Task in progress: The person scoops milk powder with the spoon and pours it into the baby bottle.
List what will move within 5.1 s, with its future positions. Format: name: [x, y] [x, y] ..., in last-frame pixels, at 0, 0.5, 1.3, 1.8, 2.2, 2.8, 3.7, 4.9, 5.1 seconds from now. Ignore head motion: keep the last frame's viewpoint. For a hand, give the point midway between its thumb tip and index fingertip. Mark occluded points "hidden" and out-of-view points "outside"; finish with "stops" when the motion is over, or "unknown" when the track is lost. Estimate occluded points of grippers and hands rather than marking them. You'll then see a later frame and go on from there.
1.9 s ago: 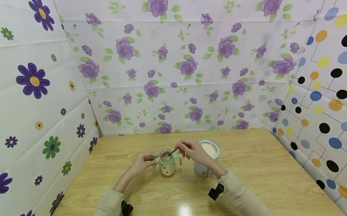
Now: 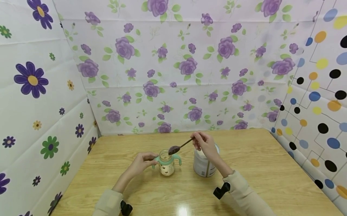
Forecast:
dark brown long-handled spoon: [183, 145] [187, 145] [191, 143] [195, 142] [199, 140] [205, 140] [210, 141] [210, 143] [209, 144]
right hand: [190, 135] [194, 134] [199, 133] [203, 131] [207, 129] [212, 128] [212, 129] [208, 134] [207, 134]

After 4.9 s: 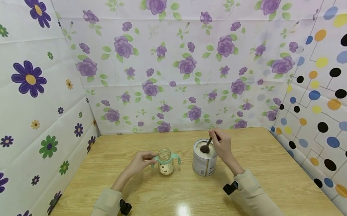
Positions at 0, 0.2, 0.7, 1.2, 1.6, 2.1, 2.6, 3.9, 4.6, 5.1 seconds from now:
right hand: [207, 133] [206, 134] [206, 135] [208, 134] [211, 134] [216, 135] [218, 133] [222, 131] stops

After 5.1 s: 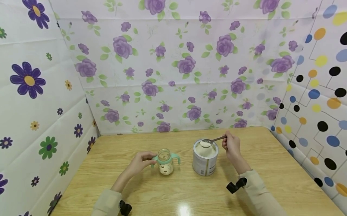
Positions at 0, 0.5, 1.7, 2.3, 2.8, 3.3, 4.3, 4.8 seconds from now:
dark brown long-handled spoon: [214, 140] [213, 141] [207, 137] [203, 138] [199, 137] [196, 137] [188, 140] [184, 141]
right hand: [221, 133] [219, 136] [214, 131] [210, 131] [207, 131] [204, 132] [196, 134] [193, 134]

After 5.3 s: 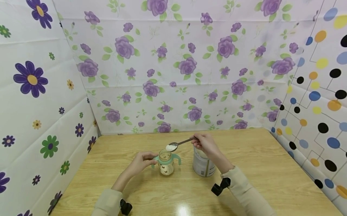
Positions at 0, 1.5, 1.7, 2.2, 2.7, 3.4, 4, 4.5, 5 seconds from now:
dark brown long-handled spoon: [181, 143] [171, 150] [170, 151] [170, 153] [171, 154] [174, 148] [181, 143] [185, 142] [189, 141]
right hand: [190, 135] [172, 142] [171, 146] [169, 150] [172, 151] [179, 141] [188, 135] [192, 133] [196, 132]

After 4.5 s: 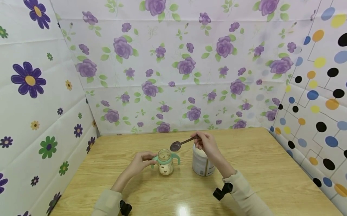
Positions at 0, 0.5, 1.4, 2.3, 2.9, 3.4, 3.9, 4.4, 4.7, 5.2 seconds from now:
dark brown long-handled spoon: [184, 142] [188, 140] [197, 140] [206, 139] [209, 139] [211, 140] [204, 145] [203, 145] [205, 145] [211, 144]
right hand: [191, 133] [195, 131] [205, 130] [213, 129] [215, 129] [212, 131] [203, 139] [202, 138] [208, 136] [218, 136]

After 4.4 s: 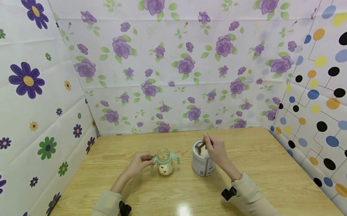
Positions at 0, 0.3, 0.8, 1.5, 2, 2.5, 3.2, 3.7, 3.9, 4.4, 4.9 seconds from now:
dark brown long-handled spoon: [202, 145] [205, 145] [210, 144] [213, 143] [214, 142] [211, 140] [209, 137] [206, 137] [205, 136] [201, 136] [200, 137]
right hand: [201, 139] [208, 136] [217, 136] [221, 137] [221, 137] [219, 136] [216, 133] [213, 132] [213, 131] [210, 131] [208, 130]

